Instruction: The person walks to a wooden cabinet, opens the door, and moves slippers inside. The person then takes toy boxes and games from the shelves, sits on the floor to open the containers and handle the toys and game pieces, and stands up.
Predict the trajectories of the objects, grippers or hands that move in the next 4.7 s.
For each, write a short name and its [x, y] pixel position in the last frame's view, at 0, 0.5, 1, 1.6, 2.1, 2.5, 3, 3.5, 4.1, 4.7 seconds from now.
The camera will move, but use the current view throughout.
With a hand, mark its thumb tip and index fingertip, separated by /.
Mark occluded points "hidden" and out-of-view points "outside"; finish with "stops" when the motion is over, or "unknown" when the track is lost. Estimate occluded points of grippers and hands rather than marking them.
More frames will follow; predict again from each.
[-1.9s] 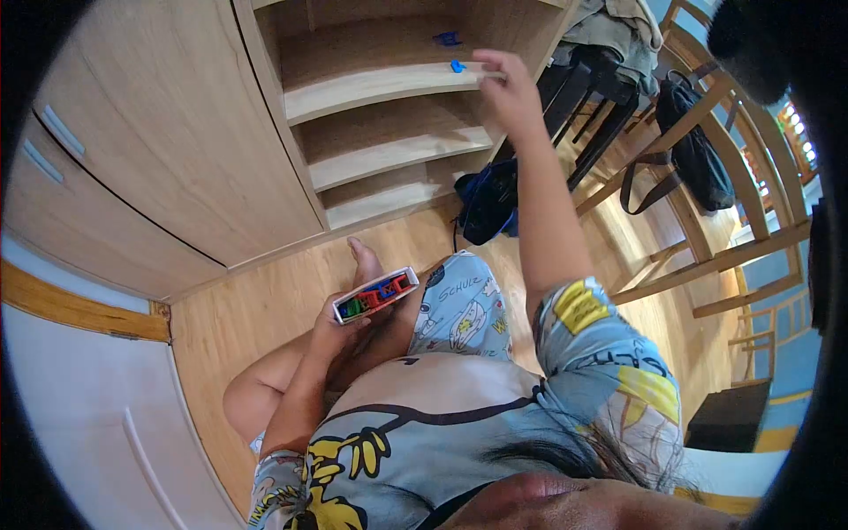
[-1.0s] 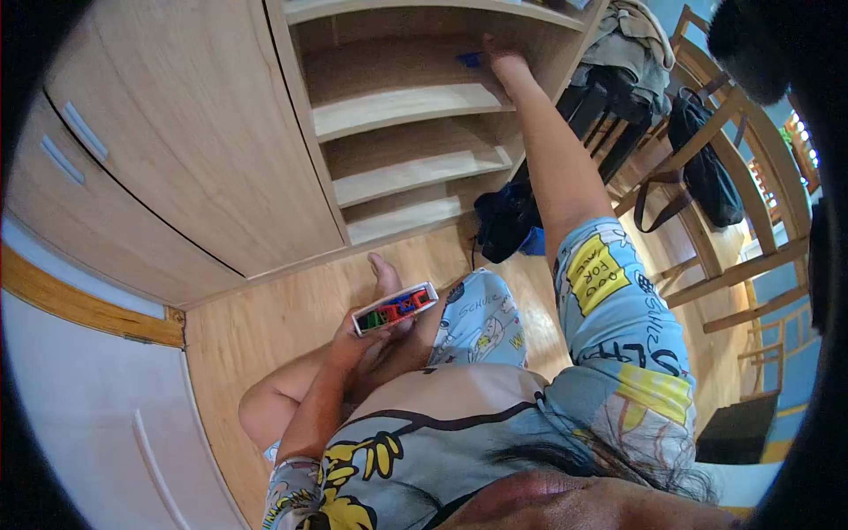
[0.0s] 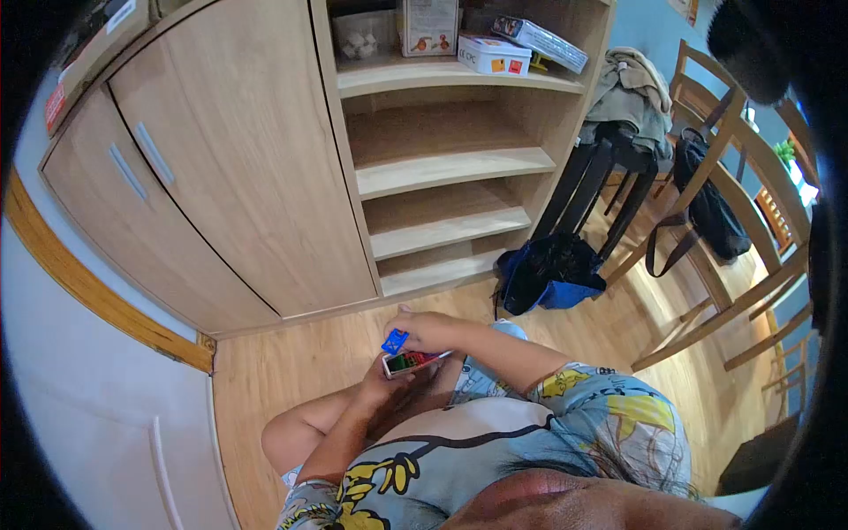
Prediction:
blue toy chair: [395, 342] [409, 334] [406, 341] [421, 344] [425, 344] [427, 344] [433, 344] hidden hidden hidden
colorful stacking-chairs game box: [415, 363] [416, 358] [419, 350] [423, 341] [427, 344] [429, 344] [436, 345] [437, 352] [434, 359] [434, 359]
battle game cardboard box: [541, 42] [541, 42] [541, 42] [541, 42] [532, 36] [613, 116] [521, 212] [475, 267] [422, 326] [415, 336]
yellow toy with red and blue fighters: hidden hidden hidden hidden hidden hidden [524, 206] [475, 262] [425, 325] [418, 331]
left hand: [413, 374]/[404, 350] [400, 357]/[393, 348] [396, 353]/[398, 334] [395, 352]/[396, 333] [394, 354]/[400, 340] [408, 356]/[405, 341] [409, 361]/[408, 343] [414, 365]/[405, 335] [414, 343]/[401, 319] [410, 352]/[395, 324]
right hand: [400, 346]/[392, 335] [408, 342]/[402, 324] [410, 347]/[402, 329] [467, 239]/[471, 219] [555, 54]/[546, 20] [606, 136]/[627, 108] [535, 222]/[529, 194] [484, 273]/[470, 253] [470, 304]/[465, 266] [441, 320]/[435, 310]

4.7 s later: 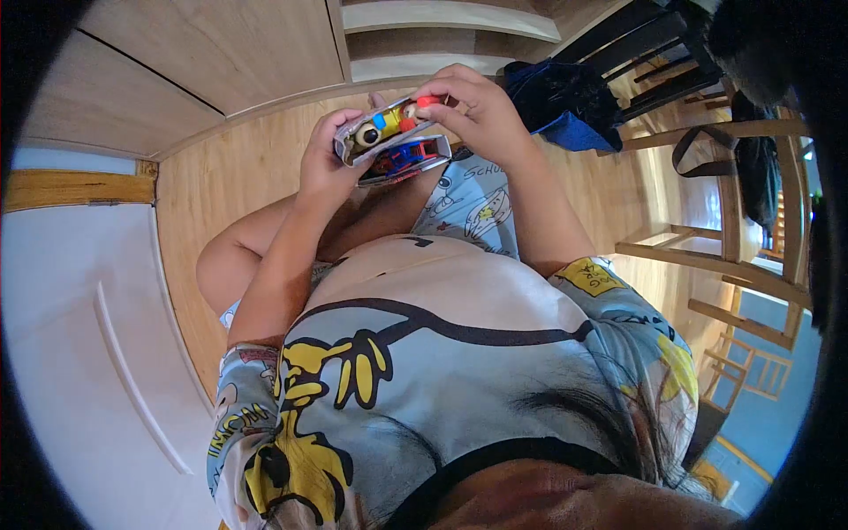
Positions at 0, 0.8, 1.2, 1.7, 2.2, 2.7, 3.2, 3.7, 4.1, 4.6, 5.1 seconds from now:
battle game cardboard box: [384, 130] [392, 134] [389, 132] [409, 166] [355, 211] [319, 212] [294, 216] [300, 204] [317, 214] [319, 211] [317, 218]
yellow toy with red and blue fighters: [390, 122] [441, 67] [464, 66] [468, 65] [406, 103] [358, 126] [372, 153] [399, 105] [297, 142] [301, 137] [300, 160]
left hand: [374, 150]/[358, 111] [372, 150]/[363, 119] [371, 154]/[361, 121] [384, 178]/[374, 134] [337, 121]/[371, 139] [327, 117]/[377, 130] [322, 128]/[390, 132] [344, 143]/[416, 155] [324, 138]/[391, 154] [350, 136]/[425, 168] [352, 148]/[409, 197]
right hand: [426, 110]/[419, 94] [539, 56]/[527, 40] [547, 52]/[535, 43] [506, 54]/[495, 55] [476, 64]/[463, 63] [454, 77]/[419, 68] [394, 162]/[383, 71] [435, 109]/[418, 90] [313, 142]/[303, 107] [308, 147]/[317, 102] [326, 170]/[314, 125]

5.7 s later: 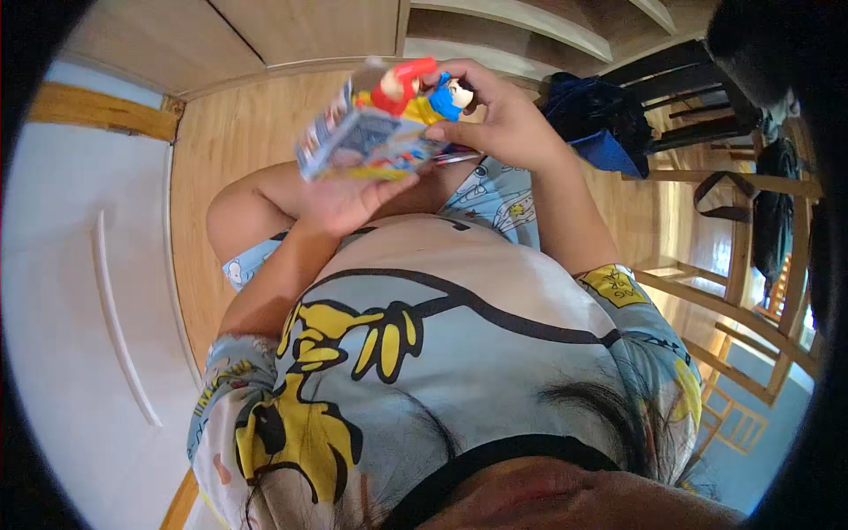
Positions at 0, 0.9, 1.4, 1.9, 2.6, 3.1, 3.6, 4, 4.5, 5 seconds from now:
colorful stacking-chairs game box: [456, 156] [456, 156] [456, 156] [456, 156] [456, 156] [456, 156] [481, 163] [475, 162] [450, 153] [456, 122]
battle game cardboard box: [364, 136] [320, 105] [324, 109] [338, 119] [354, 122] [491, 56] [558, 174] [567, 183] stops
yellow toy with red and blue fighters: [415, 97] [346, 72] [331, 95] [347, 106] [363, 120] [494, 36] hidden hidden hidden hidden
left hand: [341, 138]/[392, 119] [274, 121]/[319, 84] [272, 122]/[321, 85] [293, 117]/[347, 87] [310, 119]/[368, 95] [444, 126]/[437, 82] [455, 203]/[473, 138] [444, 180]/[471, 148] [437, 142]/[449, 125] [436, 135]/[444, 101]
right hand: [433, 137]/[429, 86] [395, 117]/[387, 96] [367, 131]/[352, 110] [352, 91]/[335, 66] [353, 91]/[343, 61] [498, 91]/[515, 45] [557, 188]/[566, 172] unknown

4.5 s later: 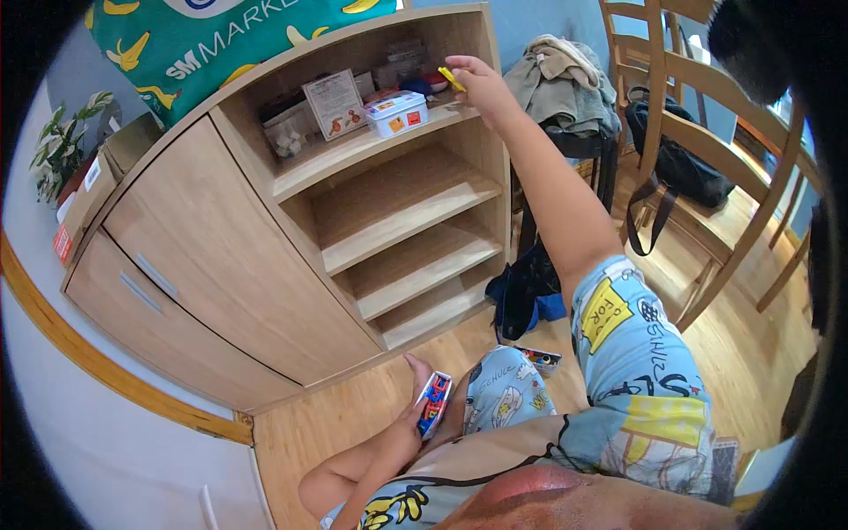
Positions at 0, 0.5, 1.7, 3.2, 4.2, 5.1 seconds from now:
colorful stacking-chairs game box: [432, 404] [426, 383] [423, 382] [430, 386] [443, 396] [443, 396]
yellow toy chair: [452, 79] [422, 356] [417, 395] [427, 396] [433, 410] [433, 412]
red and blue egg-shaped plush: [416, 86] hidden [411, 84] [484, 192] [440, 295] [450, 304]
left hand: [422, 401]/[426, 386] [419, 398]/[412, 375] [428, 401]/[415, 372] [431, 403]/[422, 374] [431, 416]/[440, 395] [434, 416]/[439, 396]
right hand: [450, 70]/[445, 61] [422, 359]/[412, 344] [406, 101]/[407, 76] [516, 175]/[485, 164] [465, 271]/[423, 289] [456, 290]/[446, 285]

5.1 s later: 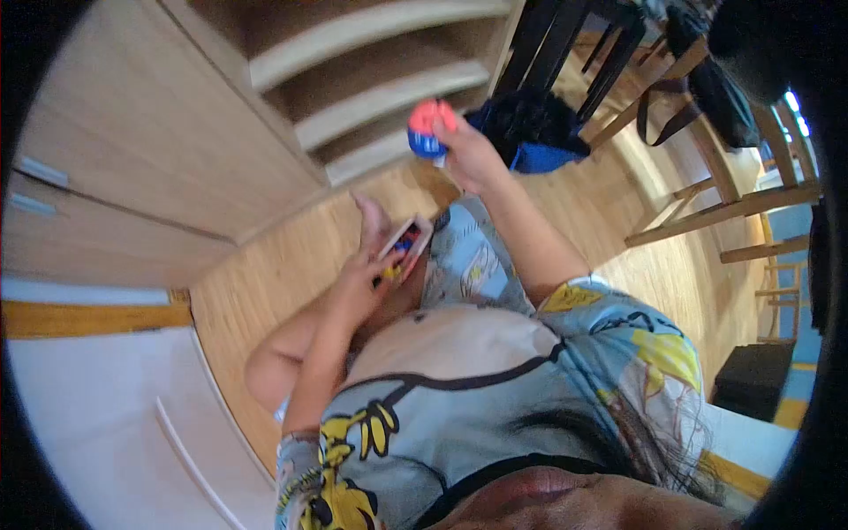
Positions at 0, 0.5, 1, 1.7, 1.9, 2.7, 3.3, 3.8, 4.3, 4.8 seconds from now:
colorful stacking-chairs game box: [403, 250] [402, 243] [404, 247] [391, 223] [411, 182] [426, 196] [413, 195] stops
yellow toy chair: [391, 272] [393, 260] [398, 258] [379, 244] [401, 197] hidden hidden hidden hidden hidden
red and blue egg-shaped plush: [431, 130] [533, 200] [543, 199] [555, 198] stops
small white tin: outside outside outside [576, 56] [595, 182] [568, 231] stops
red and white ball: hidden outside outside outside outside outside outside [579, 86] [608, 265] [587, 272]
left hand: [392, 276]/[398, 251] [398, 269]/[407, 240] [406, 267]/[410, 238] [389, 260]/[387, 217] [402, 217]/[404, 175] [409, 226]/[417, 201] [346, 284]/[339, 261] [324, 207]/[325, 179] unknown
right hand: [437, 113]/[421, 106] [527, 201]/[536, 193] outside [575, 84]/[602, 55] [588, 192]/[609, 183] [572, 99]/[584, 83] outside [609, 77]/[576, 65] [615, 259]/[606, 254] [597, 257]/[596, 261]

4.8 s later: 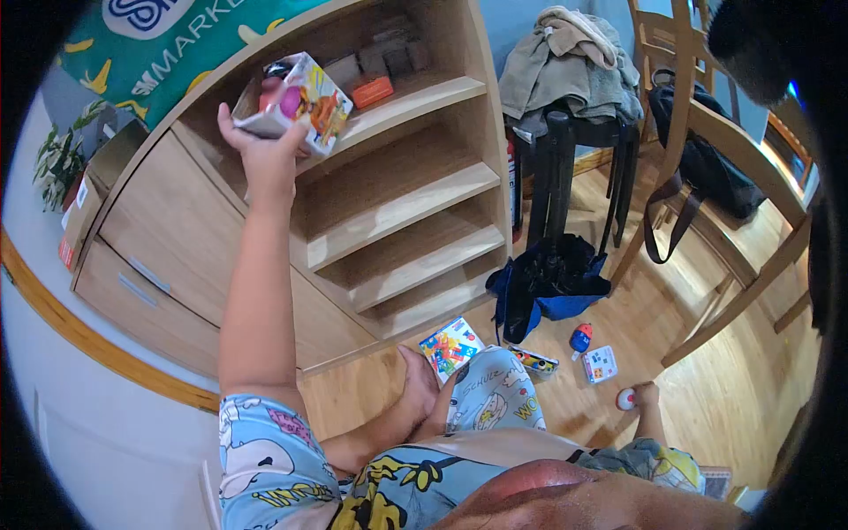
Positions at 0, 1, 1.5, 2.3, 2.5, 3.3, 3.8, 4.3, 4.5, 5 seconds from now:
pirate barrel game box: [294, 106] [441, 372] [484, 381] [484, 379] [479, 380] [481, 381] [492, 392] [488, 385] [488, 382] [479, 392]
red-brown pirate barrel toy: [274, 90] [432, 374] [470, 385] [467, 388] [465, 387] [472, 389] [486, 395] [478, 389] [479, 388] [488, 386]
left hand: [307, 118]/[230, 102] [437, 404]/[392, 344] [469, 410]/[450, 357] [470, 410]/[448, 359] [471, 409]/[450, 358] [477, 411]/[461, 364] [481, 413]/[478, 378] [466, 424]/[462, 401] [463, 414]/[458, 392] [467, 416]/[460, 390]
right hand: [636, 382]/[636, 386] [461, 354]/[452, 339] [495, 386]/[475, 365] [483, 391]/[470, 372] [476, 398]/[466, 373] [475, 406]/[472, 369] [481, 410]/[486, 377] [480, 404]/[480, 368] [481, 404]/[479, 367] [486, 413]/[489, 356]

